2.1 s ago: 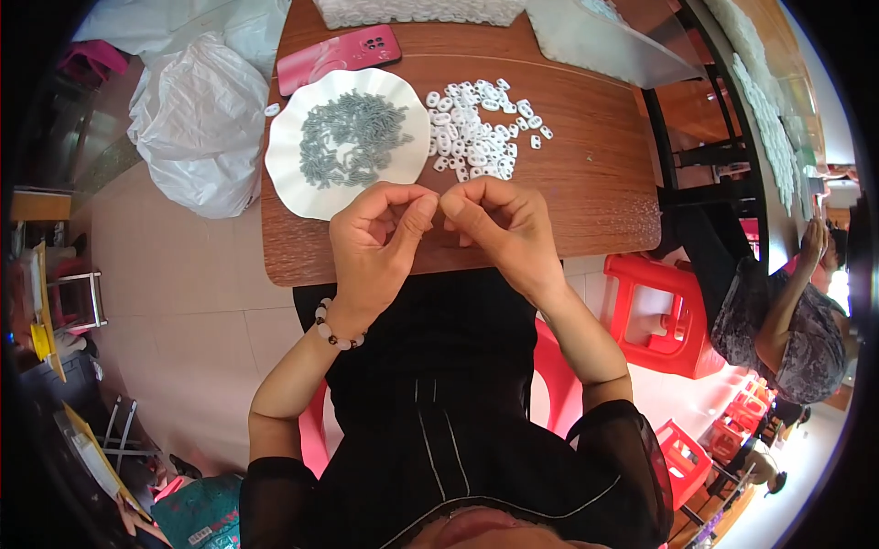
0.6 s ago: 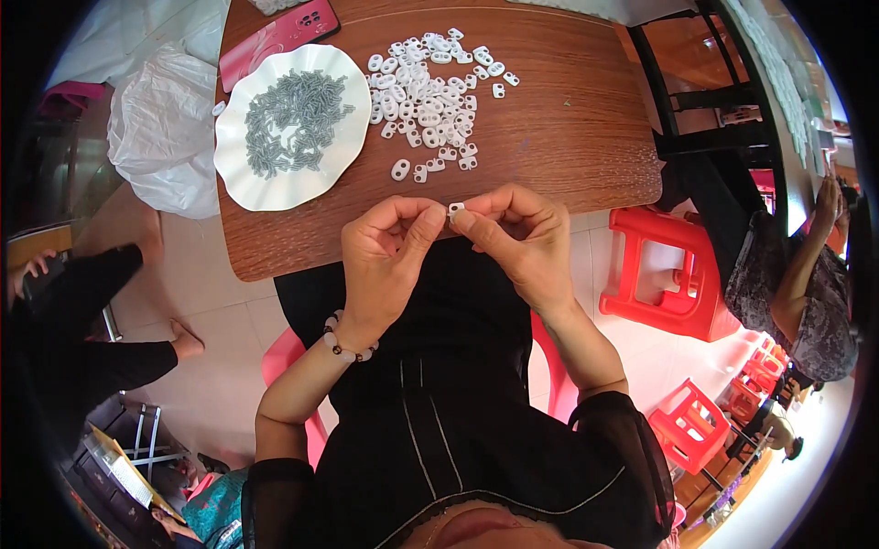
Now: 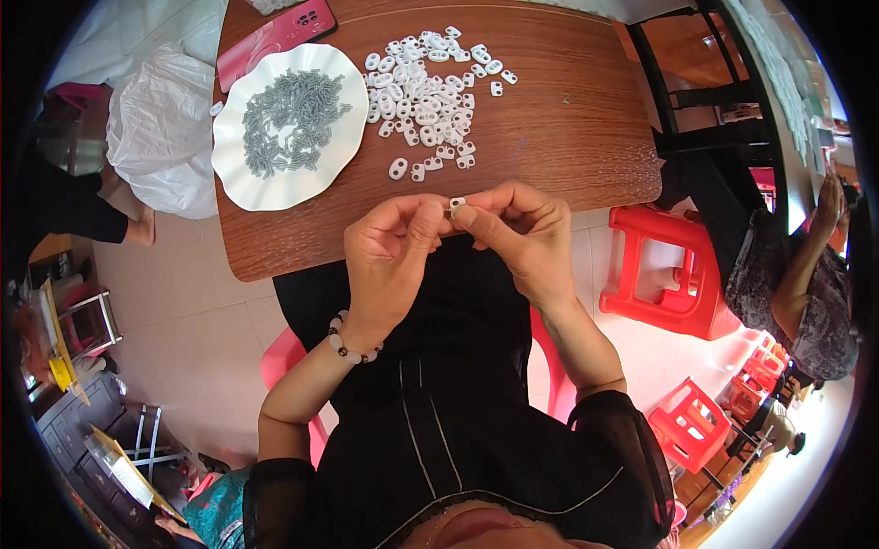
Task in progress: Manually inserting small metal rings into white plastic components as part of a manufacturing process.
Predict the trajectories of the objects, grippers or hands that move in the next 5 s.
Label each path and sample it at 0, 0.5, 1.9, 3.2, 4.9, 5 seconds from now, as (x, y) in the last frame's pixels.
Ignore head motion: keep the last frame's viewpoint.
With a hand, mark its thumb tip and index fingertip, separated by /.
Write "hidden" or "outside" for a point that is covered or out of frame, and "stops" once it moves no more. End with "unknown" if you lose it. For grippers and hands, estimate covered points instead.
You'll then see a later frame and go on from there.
white plastic two-hole insert: (457, 206) (458, 203) (486, 187) (490, 187) (463, 215) (463, 215)
white oval plastic housing: (397, 167) (397, 167) (398, 165) hidden (432, 217) (432, 217)
small metal spring: (446, 210) (448, 205) (472, 188) (475, 189) (448, 218) (448, 218)
left hand: (438, 212)/(448, 205) (430, 209)/(441, 205) (396, 176)/(388, 171) (407, 194)/(404, 176) (417, 216)/(434, 209) (417, 216)/(434, 209)
right hand: (466, 215)/(464, 206) (468, 211)/(465, 205) (493, 195)/(490, 190) (497, 194)/(492, 189) (469, 221)/(473, 223) (469, 221)/(473, 223)

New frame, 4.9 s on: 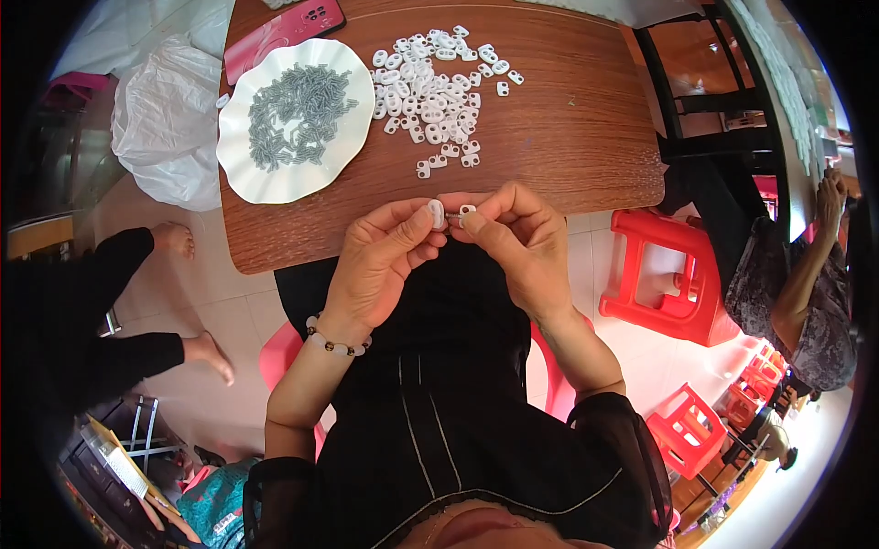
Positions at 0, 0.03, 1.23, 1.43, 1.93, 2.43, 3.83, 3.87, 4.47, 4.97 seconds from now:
white plastic two-hole insert: (467, 213) (467, 213) (455, 222) (456, 232) (465, 257) (461, 260) hidden hidden hidden hidden
white oval plastic housing: (435, 214) (435, 214) (442, 223) (445, 228) (455, 250) (453, 252) (467, 262) (468, 262) (461, 227) (456, 220)
left hand: (421, 213)/(438, 207) (421, 213)/(438, 206) (430, 228)/(440, 214) (432, 232)/(442, 217) (441, 247)/(453, 244) (437, 249)/(453, 254) (453, 261)/(465, 268) (455, 260)/(466, 268) (441, 222)/(461, 234) (437, 216)/(457, 229)
right hand: (472, 219)/(476, 222) (473, 219)/(476, 222) (461, 233)/(466, 231) (456, 247)/(457, 225) (457, 278)/(436, 229) (453, 285)/(436, 238) (453, 280)/(438, 244) (452, 278)/(438, 243) (468, 243)/(435, 203) (461, 223)/(430, 200)

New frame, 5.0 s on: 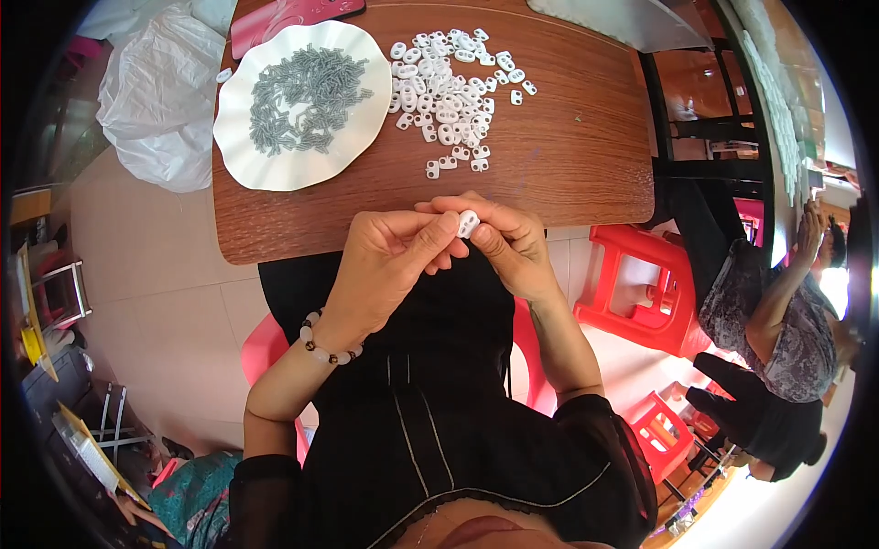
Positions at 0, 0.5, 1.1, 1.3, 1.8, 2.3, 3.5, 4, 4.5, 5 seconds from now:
white oval plastic housing: (467, 224) (464, 223) (473, 212) (544, 133) hidden hidden hidden hidden hidden hidden
white plastic two-hole insert: (516, 96) (516, 96) (516, 96) (516, 96) (516, 96) (515, 93) hidden (445, 202) (456, 208) (446, 210)
left hand: (451, 219)/(466, 233) (448, 218)/(462, 233) (446, 210)/(463, 233) (441, 210)/(458, 237) (430, 202)/(443, 232) unknown
right hand: (471, 227)/(441, 201) (467, 227)/(438, 201) (483, 217)/(455, 192) (552, 136)/(531, 112) outside (519, 100)/(534, 95) (462, 225)/(451, 222) (456, 214)/(450, 200) (461, 210)/(460, 204) (451, 215)/(452, 210)

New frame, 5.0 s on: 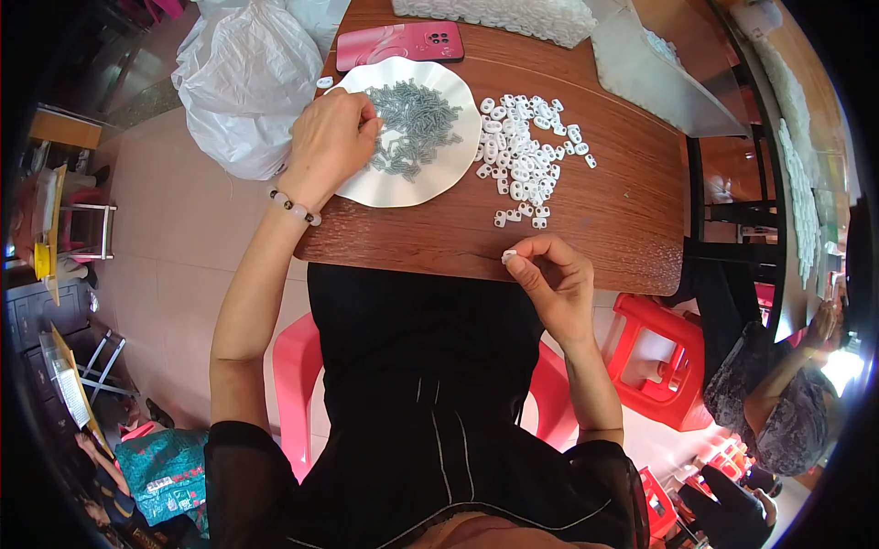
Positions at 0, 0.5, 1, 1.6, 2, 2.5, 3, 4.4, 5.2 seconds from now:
white plastic two-hole insert: (508, 255) (508, 241) (487, 193) (535, 241) (546, 242) (534, 259) (525, 259) (521, 258) (528, 252)
left hand: (371, 121)/(363, 120) (368, 103)/(363, 109) (434, 173)/(429, 185) (512, 243)/(519, 263) (508, 244)/(509, 246) (503, 253)/(498, 253) (501, 255)/(497, 252) (498, 257)/(494, 257) (504, 243)/(504, 252)
right hand: (510, 260)/(511, 257) (510, 245)/(511, 243) (484, 204)/(486, 204) (526, 246)/(539, 242) (538, 245)/(536, 243) (529, 260)/(526, 260) (520, 264)/(519, 262) (518, 262)/(514, 260) (528, 256)/(520, 253)

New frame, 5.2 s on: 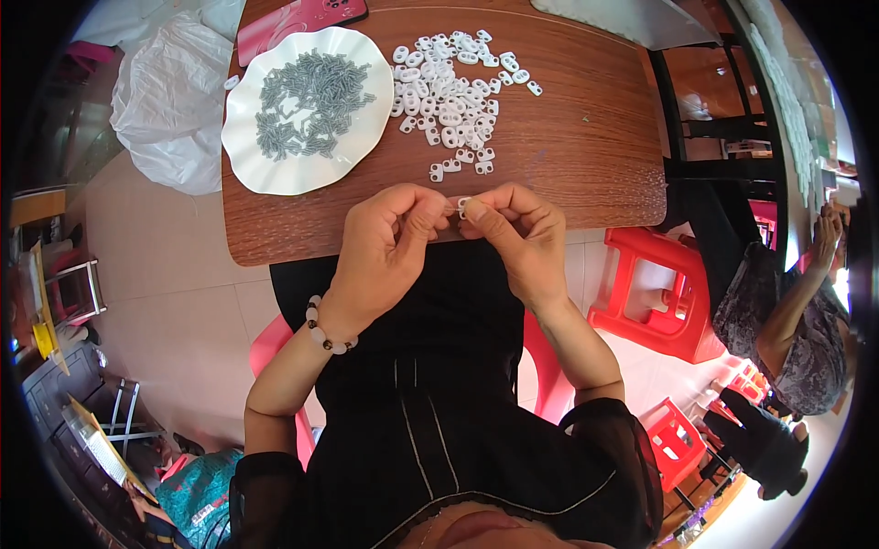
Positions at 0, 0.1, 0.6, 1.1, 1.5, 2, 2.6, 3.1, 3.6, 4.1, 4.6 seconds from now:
white plastic two-hole insert: (463, 207) (466, 206) (467, 206) (464, 208) (462, 210) (470, 204) (521, 183) (533, 182) (526, 184) stops
small metal spring: hidden hidden (459, 208) (458, 208) (458, 208) (457, 208) (507, 184) (520, 182) (513, 184) stops
left hand: (440, 202)/(447, 210) (438, 196)/(453, 209) (450, 206)/(456, 207) (448, 210)/(455, 213) (449, 210)/(455, 213) (435, 197)/(448, 204) (430, 195)/(421, 168) (461, 149)/(469, 122) (450, 147)/(450, 126) (442, 139)/(446, 124) (461, 127)/(469, 119)

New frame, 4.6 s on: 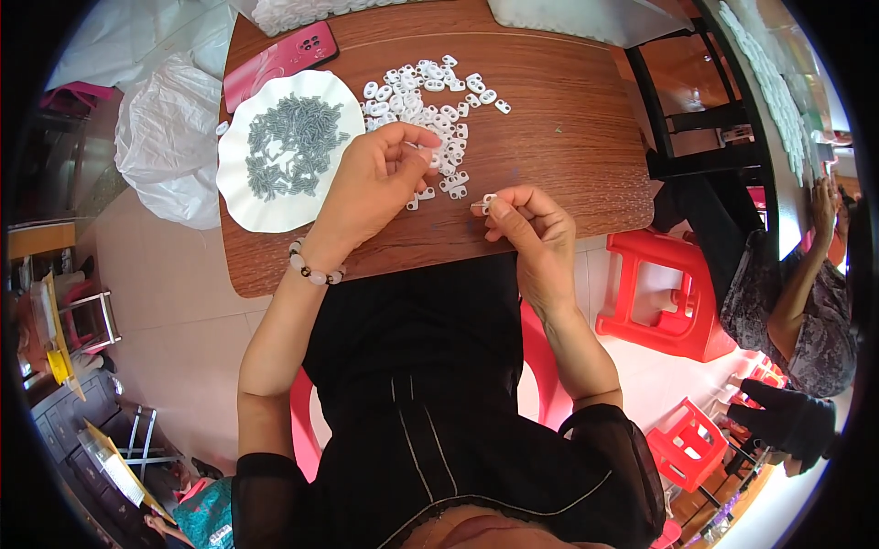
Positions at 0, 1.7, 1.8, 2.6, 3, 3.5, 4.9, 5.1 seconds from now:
white plastic two-hole insert: (489, 203) (501, 206) (501, 208) (497, 211) (457, 237) (460, 232) (446, 261) (448, 277)
white oval plastic housing: hidden (491, 256) (492, 256) (466, 248) (430, 230) (433, 230) (431, 256) (436, 270)
small metal spring: (477, 205) (490, 204) (490, 204) (486, 209) (445, 238) (447, 234) hidden hidden
left hand: (429, 155)/(438, 146) (490, 261)/(495, 251) (488, 261)/(493, 251) (454, 251)/(466, 233) (415, 232)/(435, 218) (417, 231)/(438, 218) (420, 260)/(432, 242) (426, 270)/(437, 253)
right hand: (498, 204)/(490, 205) (510, 209)/(499, 208) (508, 212)/(499, 209) (503, 219)/(497, 217) (470, 238)/(467, 245) (470, 235)/(464, 237) (448, 270)/(449, 245) (445, 290)/(428, 230)

